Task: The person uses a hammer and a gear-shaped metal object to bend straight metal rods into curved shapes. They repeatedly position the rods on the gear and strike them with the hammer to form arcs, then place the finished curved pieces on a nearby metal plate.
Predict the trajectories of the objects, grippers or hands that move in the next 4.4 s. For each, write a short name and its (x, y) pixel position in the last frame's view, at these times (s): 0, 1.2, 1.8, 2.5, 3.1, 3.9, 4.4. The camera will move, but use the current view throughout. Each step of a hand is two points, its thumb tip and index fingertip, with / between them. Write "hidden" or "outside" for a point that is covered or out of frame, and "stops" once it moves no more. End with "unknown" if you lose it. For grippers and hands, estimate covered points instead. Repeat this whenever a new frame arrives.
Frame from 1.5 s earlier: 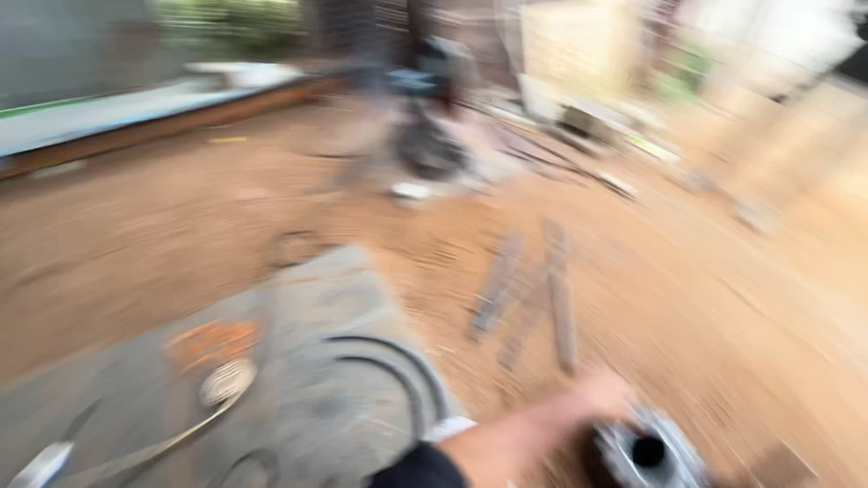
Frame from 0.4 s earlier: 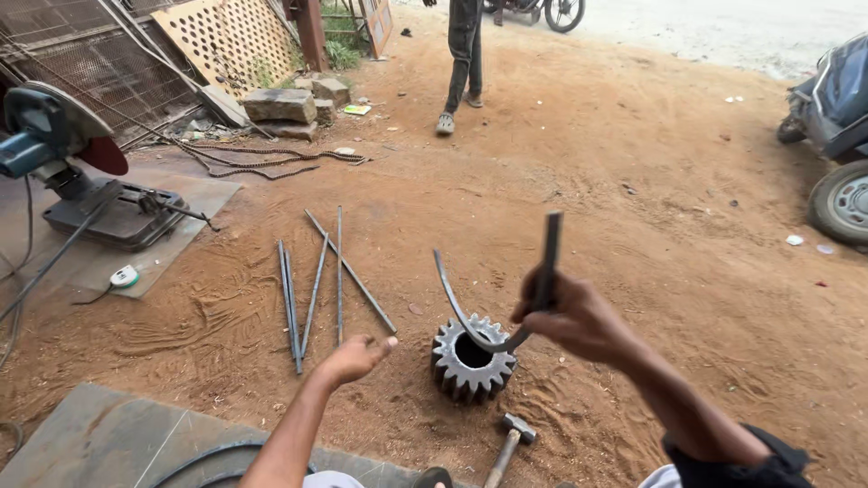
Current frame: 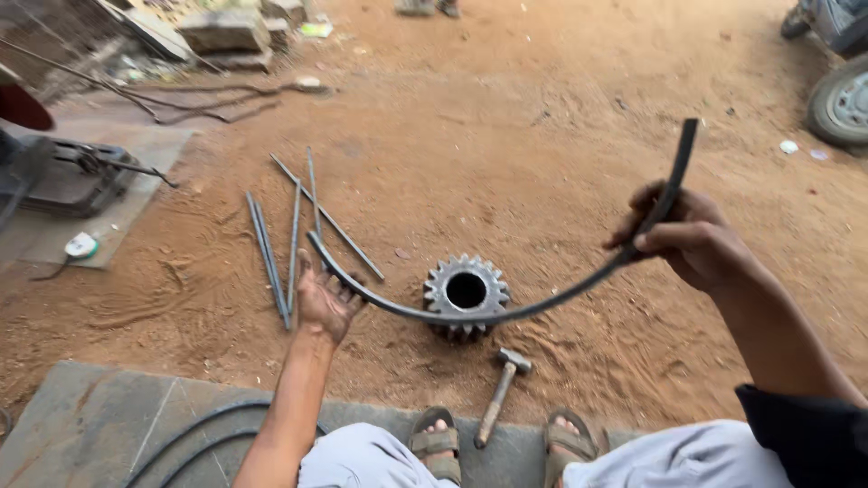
curved metal rod: (515, 314) (482, 302) (461, 307) (464, 309) (462, 308) (462, 311) (448, 316)
wooden-handled hammer: (502, 388) (502, 388) (502, 388) (511, 382) (525, 274) (529, 265) (473, 312)
left hand: (300, 259)/(333, 261) (322, 277)/(334, 291) (370, 349)/(388, 361) (398, 355)/(407, 360) (413, 365)/(419, 383) (401, 359)/(405, 379) (385, 362)/(393, 380)
right hand: (648, 239)/(638, 200) (610, 244)/(608, 244) (538, 271)/(554, 257) (516, 417)/(511, 429) (534, 368)/(543, 364) (525, 348)/(537, 347) (486, 361)/(499, 357)

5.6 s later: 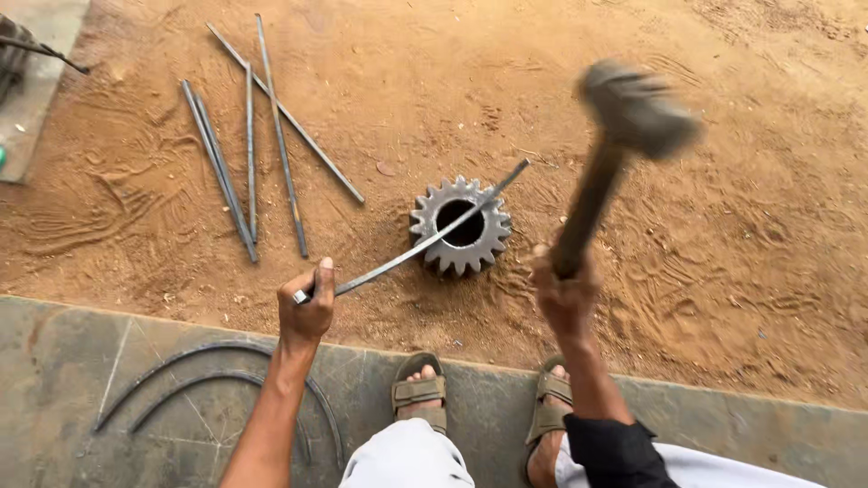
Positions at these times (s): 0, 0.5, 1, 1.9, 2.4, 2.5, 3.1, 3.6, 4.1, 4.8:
curved metal rod: (407, 255) (388, 267) (377, 263) (359, 263) (359, 256) (357, 257) (353, 255) (385, 324) (338, 322) (435, 279)
wooden-handled hammer: (604, 169) (510, 242) (594, 246) (488, 259) (576, 219) (511, 229) (495, 250) (520, 298) (513, 317) (513, 317)
left hand: (329, 262)/(329, 292) (318, 253)/(315, 291) (316, 229)/(316, 265) (332, 198)/(325, 228) (349, 177)/(338, 213) (348, 177)/(337, 212) (344, 164)/(335, 197) (258, 267)/(260, 281) (215, 303)/(237, 298) (288, 255)/(300, 279)
right hand: (540, 254)/(548, 248) (495, 297)/(502, 293) (516, 252)/(522, 249) (499, 310)/(504, 291) (517, 258)/(520, 262) (506, 277)/(511, 274) (505, 306)/(515, 296) (505, 342)/(521, 315) (356, 335)/(357, 324) (519, 208)/(511, 198)

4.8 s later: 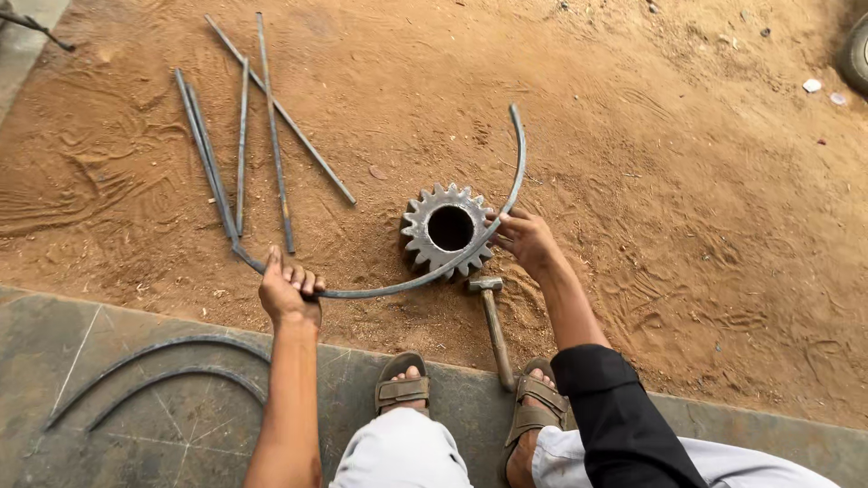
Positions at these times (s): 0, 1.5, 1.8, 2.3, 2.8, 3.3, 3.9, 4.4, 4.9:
curved metal rod: (423, 281) (441, 245) (438, 246) (434, 247) (412, 252) (382, 265) (377, 255) (373, 253) (374, 247)
wooden-handled hammer: (494, 323) (521, 249) (669, 291) (539, 229) (476, 262) (618, 218) (515, 209) (478, 251) (591, 177)
left hand: (276, 249)/(288, 274) (372, 297)/(384, 314) (356, 298)/(371, 314) (346, 289)/(359, 304) (317, 269)/(328, 289) (301, 236)/(306, 272) (318, 210)/(314, 244) (321, 203)/(322, 240) (343, 167)/(336, 198)
right hand: (507, 217)/(498, 208) (509, 319)/(512, 319) (548, 305)/(557, 282) (515, 296)/(523, 294) (473, 303)/(485, 306) (511, 258)/(511, 264) (489, 280)/(498, 280) (474, 291)/(482, 294) (520, 248)/(526, 252)

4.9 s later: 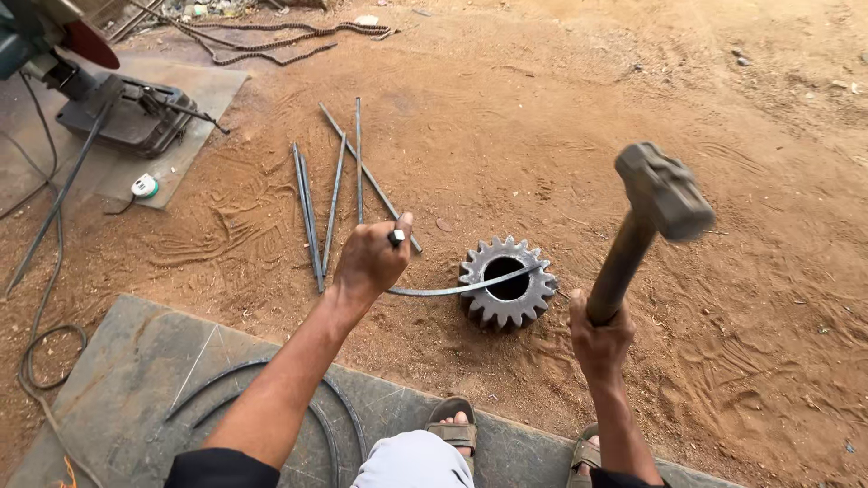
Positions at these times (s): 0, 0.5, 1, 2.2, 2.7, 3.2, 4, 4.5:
curved metal rod: (427, 293) (428, 297) (416, 289) (418, 320) (426, 397) (344, 311) (321, 364) (318, 360)
wooden-handled hammer: (637, 233) (561, 285) (555, 278) (540, 330) (574, 371) stops
left hand: (404, 222)/(398, 248) (411, 215)/(404, 231) (423, 187)/(408, 220) (359, 247)/(361, 281) (279, 377)/(286, 410) (305, 425)/(249, 396) (408, 475)/(405, 483) (411, 467)/(402, 467)
right hand: (574, 303)/(581, 308) (543, 349)/(553, 352) (537, 337)/(543, 333) (530, 395)/(539, 397) (465, 379)/(457, 345) (348, 342)/(350, 326) (332, 380)/(338, 371) (332, 375)/(334, 365)

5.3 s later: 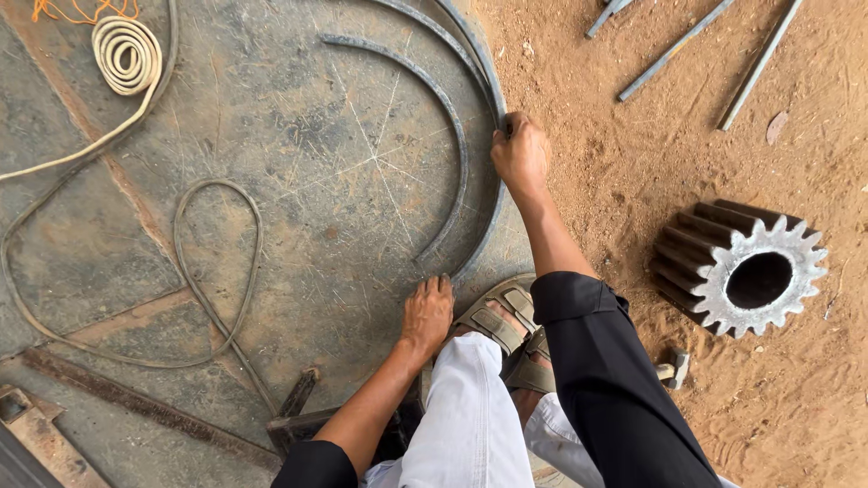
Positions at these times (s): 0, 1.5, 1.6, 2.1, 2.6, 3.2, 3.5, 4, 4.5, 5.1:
curved metal rod: (499, 108) (505, 142) (503, 140) (500, 137) (496, 122) (495, 126) (505, 127) (504, 141) (504, 136) (506, 134)
left hand: (447, 296)/(444, 278) (440, 296)/(431, 294) (439, 297)/(430, 294) (470, 274)/(461, 268) (470, 272)/(461, 265) (470, 268)/(459, 264) (470, 267)/(457, 252) (471, 270)/(459, 262) (463, 268)/(461, 264) (472, 273)/(466, 262)
right hand: (500, 133)/(507, 122) (502, 179)/(508, 164) (501, 179)/(509, 163) (499, 178)/(506, 164) (494, 173)/(509, 167) (493, 169)/(507, 169) (497, 169)/(510, 166) (496, 172)/(508, 169) (501, 175)/(511, 172) (503, 178)/(518, 176)

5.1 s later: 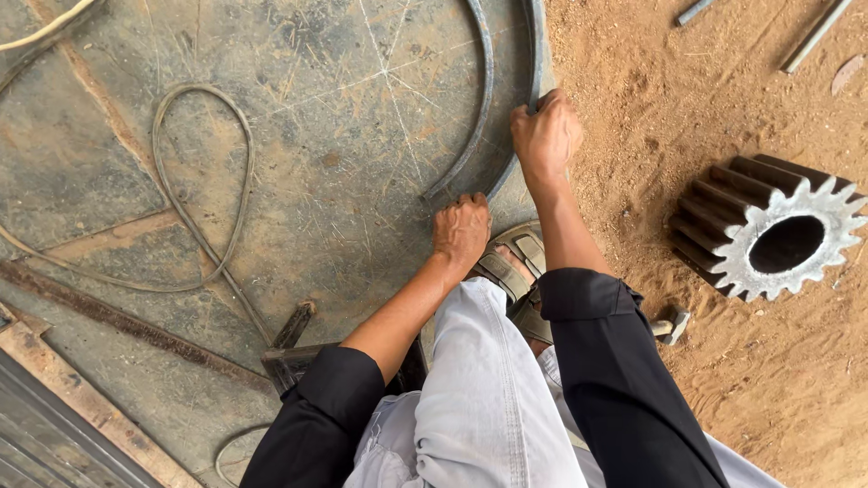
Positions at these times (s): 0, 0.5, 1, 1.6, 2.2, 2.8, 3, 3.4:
curved metal rod: (536, 57) (529, 43) (534, 16) (524, 10) outside outside outside outside
left hand: (481, 214)/(475, 202) (479, 211)/(471, 203) (481, 195)/(474, 190) (479, 190)/(477, 171) (464, 196)/(449, 185) (457, 189)/(443, 182) (452, 194)/(436, 187) (449, 201)/(438, 195)
right hand: (525, 110)/(543, 109) (547, 141)/(554, 131) (547, 217)/(554, 209) (531, 246)/(543, 233) (520, 244)/(530, 231) (511, 231)/(520, 220) (509, 221)/(514, 214) (516, 219)/(518, 218)

